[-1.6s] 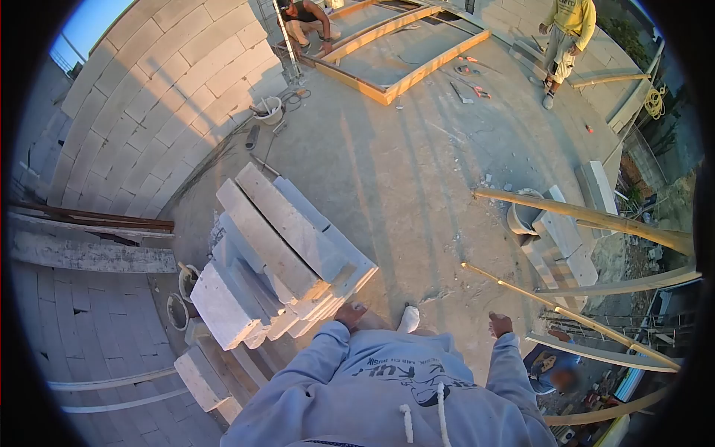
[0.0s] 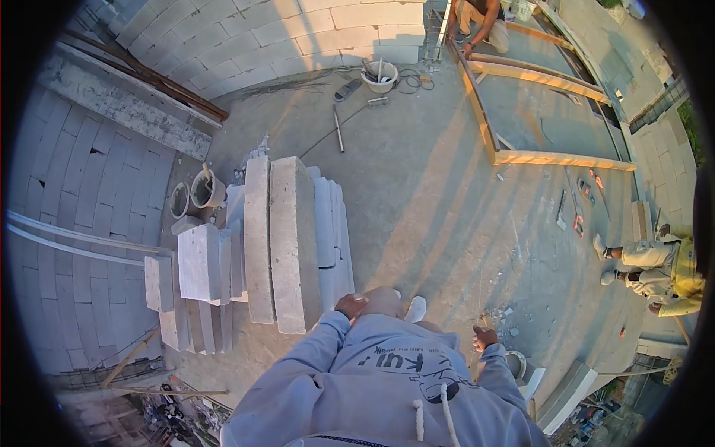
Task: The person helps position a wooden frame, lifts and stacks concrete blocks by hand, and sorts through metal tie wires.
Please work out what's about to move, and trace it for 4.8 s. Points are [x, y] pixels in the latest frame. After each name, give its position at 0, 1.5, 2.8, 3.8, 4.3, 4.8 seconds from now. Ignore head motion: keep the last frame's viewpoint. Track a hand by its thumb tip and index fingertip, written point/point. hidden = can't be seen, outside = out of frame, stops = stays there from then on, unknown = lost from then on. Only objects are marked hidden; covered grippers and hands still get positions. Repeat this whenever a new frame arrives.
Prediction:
thin metal tie wire: hidden hidden [246, 57] [242, 3] outside outside
pair of thin metal tie wires: hidden hidden [237, 51] [240, 2] outside outside
left hand: [367, 300]/[360, 301] [274, 82]/[277, 85] [249, 60]/[257, 65] [232, 0]/outside outside outside
right hand: [468, 334]/[472, 333] [284, 59]/[289, 59] [253, 51]/[255, 52] [247, 6]/[250, 4] outside [477, 13]/[480, 15]

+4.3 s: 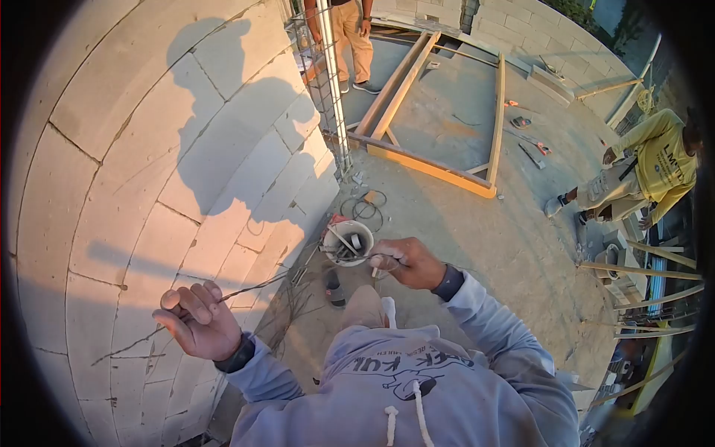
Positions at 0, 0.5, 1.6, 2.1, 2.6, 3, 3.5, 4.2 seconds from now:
thin metal tie wire: [257, 286] [448, 113] [420, 21] [394, 27] [428, 87] [411, 82] [392, 70] [395, 63]
pair of thin metal tie wires: [240, 292] [423, 95] [405, 40] [380, 25] [347, 57] [358, 70] stops
left hand: [165, 319]/[180, 291] [441, 99]/[442, 104] [419, 46]/[422, 50] [386, 25]/[389, 29] [423, 86]/[426, 90] [408, 79]/[410, 85] [379, 89]/[383, 91] [378, 73]/[375, 78]
right hand: [377, 263]/[377, 259] [512, 126]/[512, 125] [426, 20]/[425, 22] [402, 26]/[402, 29] [364, 55]/[363, 54] [373, 75]/[371, 77] [396, 61]/[395, 61] [398, 53]/[396, 54]

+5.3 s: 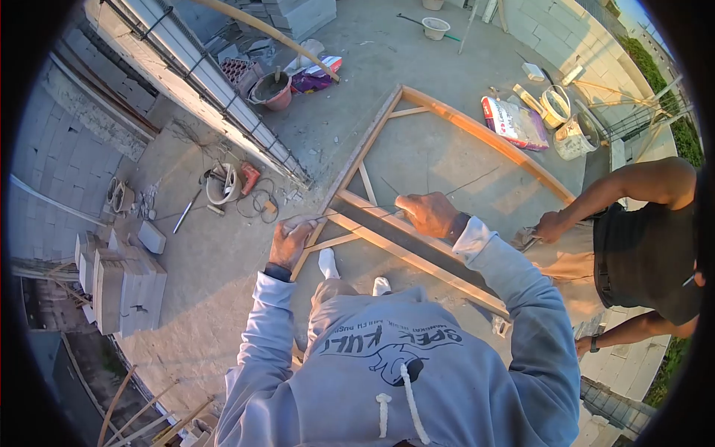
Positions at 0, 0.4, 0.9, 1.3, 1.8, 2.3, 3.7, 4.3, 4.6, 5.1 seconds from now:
thin metal tie wire: [374, 217] [322, 240] [284, 217] [297, 204] [322, 239] [347, 237] [361, 269] [402, 298] [387, 289] hidden
left hand: [311, 226]/[320, 221] [261, 206]/[280, 203] [248, 171]/[250, 197] [246, 188]/[259, 185] [263, 241]/[273, 250] [296, 243]/[299, 243] [334, 323]/[334, 323] [366, 398]/[367, 396] [369, 394]/[370, 390] [382, 375]/[382, 373]
right hand: [406, 213]/[401, 202] [350, 257]/[348, 249] [316, 233]/[314, 235] [336, 208]/[335, 208] [366, 227]/[364, 228] [385, 226]/[384, 226] [386, 263]/[387, 262] [426, 292]/[429, 290] [414, 286]/[416, 284] [446, 254]/[446, 254]

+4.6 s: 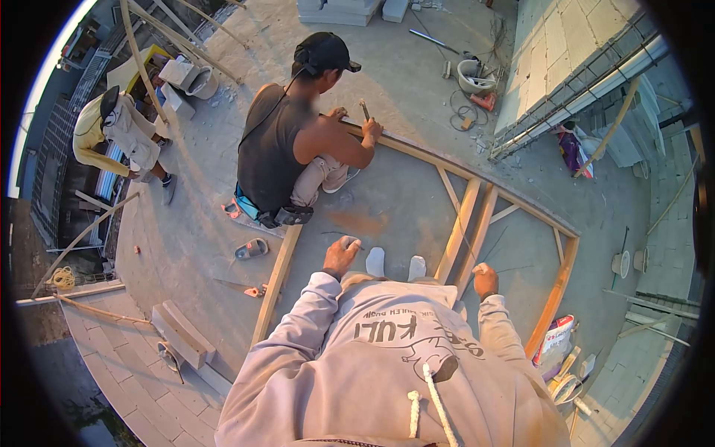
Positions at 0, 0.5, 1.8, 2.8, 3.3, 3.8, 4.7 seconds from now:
thin metal tie wire: [468, 244] hidden [481, 250] [480, 250] stops
left hand: [357, 243]/[355, 243] [390, 253]/[385, 252] unknown
right hand: [478, 269]/[476, 271] [492, 295]/[489, 295] [493, 272]/[490, 273] [491, 271]/[488, 272] stops

